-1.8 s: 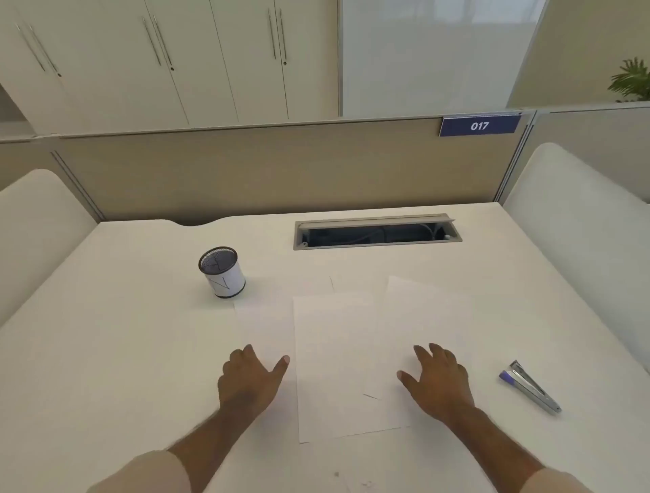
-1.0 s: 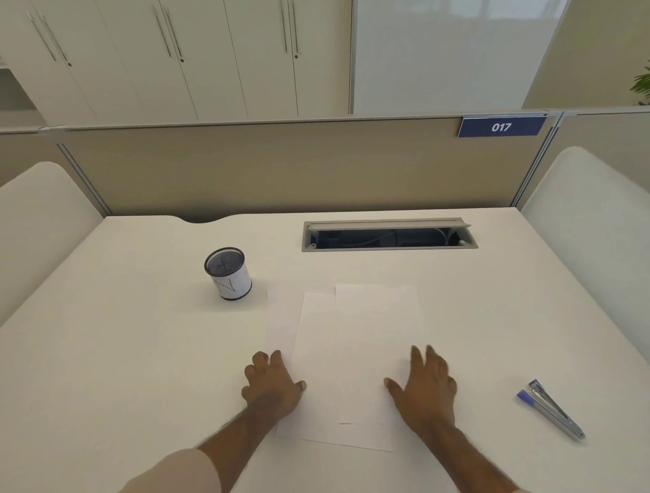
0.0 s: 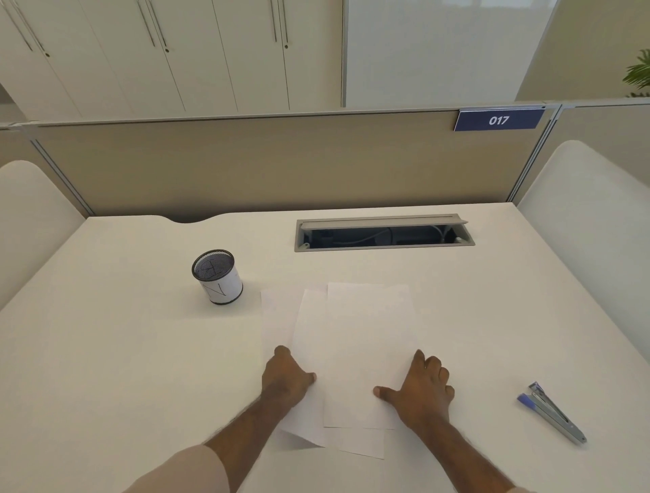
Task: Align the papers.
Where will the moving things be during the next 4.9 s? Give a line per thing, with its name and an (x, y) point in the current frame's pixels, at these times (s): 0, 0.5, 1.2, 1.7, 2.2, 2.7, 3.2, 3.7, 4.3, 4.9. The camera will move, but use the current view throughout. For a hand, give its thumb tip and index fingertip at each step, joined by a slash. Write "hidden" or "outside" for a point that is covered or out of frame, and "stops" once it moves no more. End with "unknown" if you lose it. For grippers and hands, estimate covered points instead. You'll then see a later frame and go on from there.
stack of white paper sheets: (343, 361) (348, 348) (337, 289) (331, 311) (309, 366) (312, 361) (312, 338) (321, 309) (323, 323) (332, 330)
left hand: (316, 370)/(289, 357) (314, 358)/(312, 347) (309, 308)/(304, 300) (300, 330)/(294, 329) (275, 369)/(267, 364) (280, 366)/(259, 349) (280, 350)/(282, 325) (275, 318)/(276, 302) (282, 320)/(273, 300) (300, 322)/(291, 304)
right hand: (374, 380)/(422, 349) (368, 368)/(407, 341) (360, 312)/(364, 304) (358, 343)/(364, 330) (345, 371)/(349, 350) (343, 376)/(356, 346) (343, 336)/(346, 323) (352, 325)/(352, 307) (356, 328)/(362, 307) (359, 328)/(365, 307)

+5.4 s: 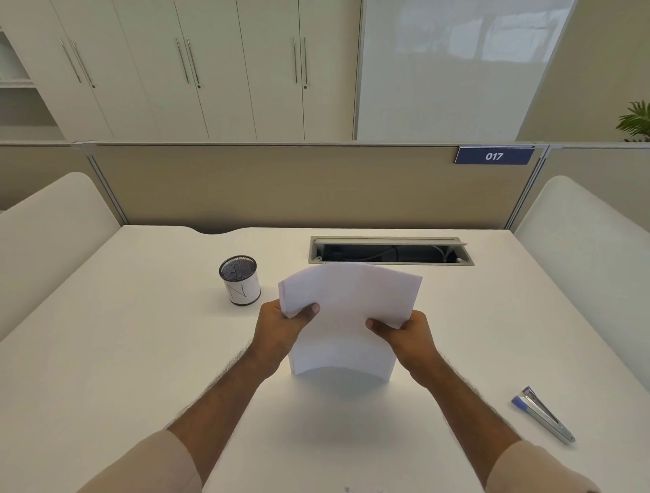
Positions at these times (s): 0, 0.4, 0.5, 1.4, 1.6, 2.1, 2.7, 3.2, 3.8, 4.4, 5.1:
stack of white paper sheets: (345, 319) (310, 269) (308, 268) (343, 315) (345, 302) (349, 329) (353, 320) (345, 294) (348, 295) (347, 323) (324, 302)
left hand: (318, 304)/(314, 302) (276, 269)/(265, 262) (276, 273)/(267, 266) (292, 313)/(291, 304) (295, 314)/(292, 312) (303, 352)/(298, 349) (304, 343)/(299, 340) (309, 328)/(307, 320) (318, 321)/(313, 317) (298, 284)/(278, 279) (280, 269)/(280, 259)
right hand: (368, 321)/(371, 311) (382, 312)/(407, 302) (382, 312)/(383, 312) (395, 333)/(395, 320) (390, 331)/(393, 327) (389, 369)/(390, 373) (396, 353)/(398, 344) (437, 306)/(419, 318) (333, 346)/(327, 325) (392, 262)/(384, 259) (399, 279)/(404, 282)

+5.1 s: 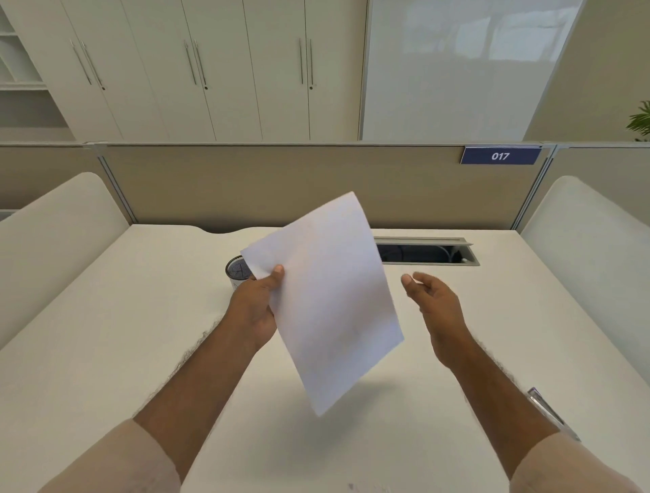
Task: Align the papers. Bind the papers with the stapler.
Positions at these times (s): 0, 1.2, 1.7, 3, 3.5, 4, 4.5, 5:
stack of white paper sheets: (329, 300) (340, 335) (348, 312) (347, 298) (340, 278) (337, 284) (341, 279) (347, 285)
silver and blue stapler: (551, 412) (551, 412) (551, 412) (551, 412) (551, 412) (537, 393) (491, 389) (459, 400)
left hand: (286, 267)/(286, 257) (254, 294)/(273, 299) (295, 307)/(292, 302) (306, 319)/(305, 313) (317, 311)/(312, 304) (320, 319)/(314, 311) stops
right hand: (403, 278)/(408, 281) (393, 326)/(391, 314) (398, 316)/(401, 309) (417, 305)/(431, 297) (461, 359)/(472, 348) (527, 408)/(538, 394) (477, 393)/(478, 393) (458, 405)/(460, 401)

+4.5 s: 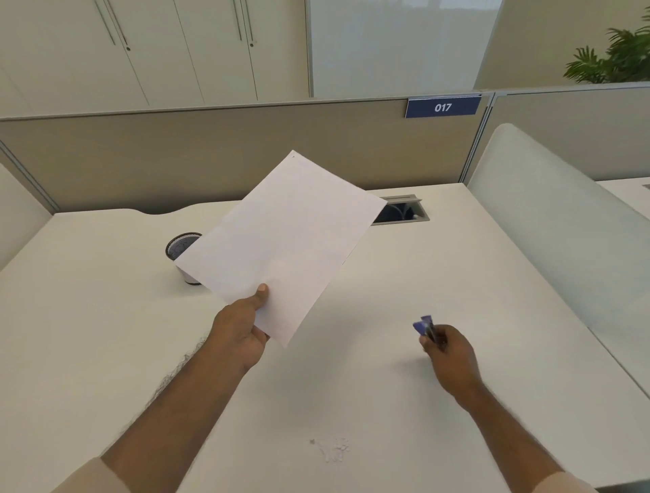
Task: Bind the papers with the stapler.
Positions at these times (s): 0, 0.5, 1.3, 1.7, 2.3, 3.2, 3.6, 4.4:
stack of white paper sheets: (282, 246) (289, 251) (300, 281) (286, 273) (259, 302) (270, 354) (257, 374) (242, 393)
silver and blue stapler: (432, 333) (408, 348) (396, 358) (396, 358) (396, 358) (396, 358) (396, 346) hidden
left hand: (270, 289)/(264, 281) (268, 293)/(261, 285) (261, 242)/(260, 251) (244, 234)/(228, 197) (249, 234)/(252, 246) (258, 261)/(264, 268) (259, 273)/(264, 276) (254, 273)/(261, 284)
right hand: (425, 339)/(425, 339) (410, 352)/(412, 348) (298, 230)/(293, 202) (318, 226)/(315, 227) (300, 237)/(310, 217) (383, 317)/(387, 313) (393, 344)/(401, 338) (283, 305)/(280, 277)

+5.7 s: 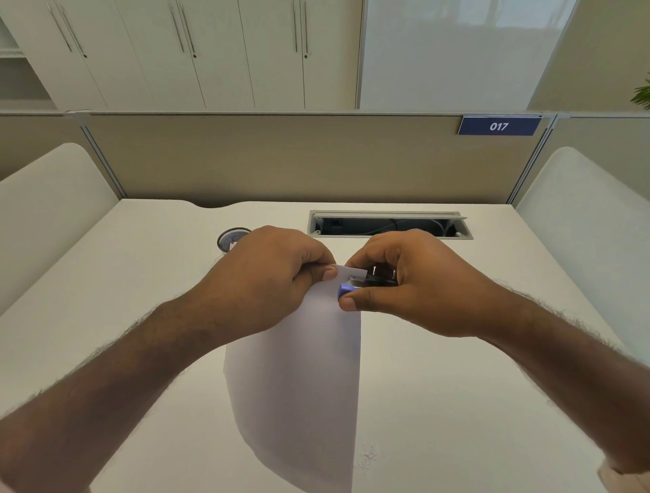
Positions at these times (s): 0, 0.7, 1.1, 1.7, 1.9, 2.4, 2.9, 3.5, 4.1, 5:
stack of white paper sheets: (297, 376) (299, 368) (298, 358) (298, 352) (299, 352) (306, 346) (301, 313) (310, 313) (315, 313) (334, 277)
silver and blue stapler: (369, 282) (374, 277) (406, 282) (448, 352) (451, 346) (460, 362) stops
left hand: (331, 262)/(335, 265) (332, 260)/(335, 270) (321, 262)/(321, 274) (313, 262)/(316, 268) (314, 263)/(317, 269) (318, 256)/(323, 260) (314, 248)/(320, 248) (320, 242)/(315, 249) (320, 244)/(315, 252) (292, 247)/(296, 251)
right hand: (337, 300)/(342, 283) (341, 297)/(340, 280) (384, 294)/(393, 290) (433, 351)/(454, 362) (431, 341)/(455, 346) (350, 272)/(350, 256) (354, 278)/(356, 271) (360, 269)/(362, 252) (364, 257)/(358, 256) (405, 211)/(447, 182)

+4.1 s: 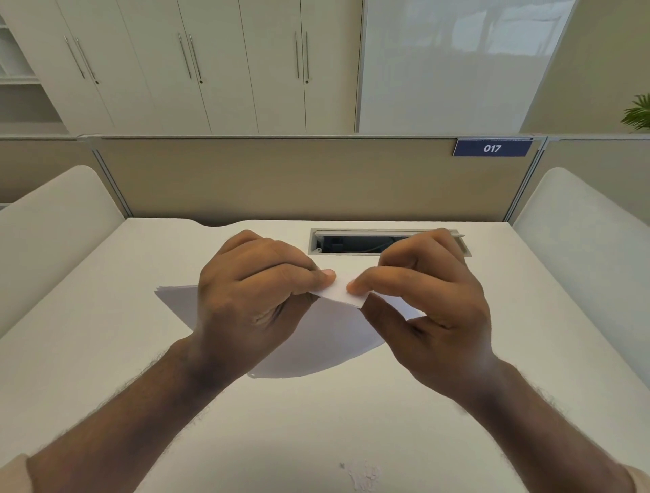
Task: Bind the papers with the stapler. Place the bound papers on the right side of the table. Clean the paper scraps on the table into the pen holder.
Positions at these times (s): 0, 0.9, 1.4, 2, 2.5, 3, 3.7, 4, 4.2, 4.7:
stack of white paper sheets: (317, 330) (335, 295) (326, 272) (418, 285) (500, 305) (529, 306) stops
left hand: (321, 265)/(316, 272) (295, 266)/(298, 270) (289, 248)/(291, 244) (381, 302)/(385, 300) (473, 310)/(470, 308) (501, 320)/(490, 314) (507, 320)/(483, 306) (490, 294)/(463, 271) (466, 285)/(442, 260) (352, 297)/(330, 271)
right hand: (363, 277)/(357, 276) (401, 233)/(440, 204) (371, 316)/(372, 308) (462, 311)/(460, 309) (552, 314)/(549, 327) (570, 320)/(587, 320) (570, 316)/(593, 319) (556, 309)/(580, 311) (525, 304)/(542, 300) (411, 303)/(424, 281)

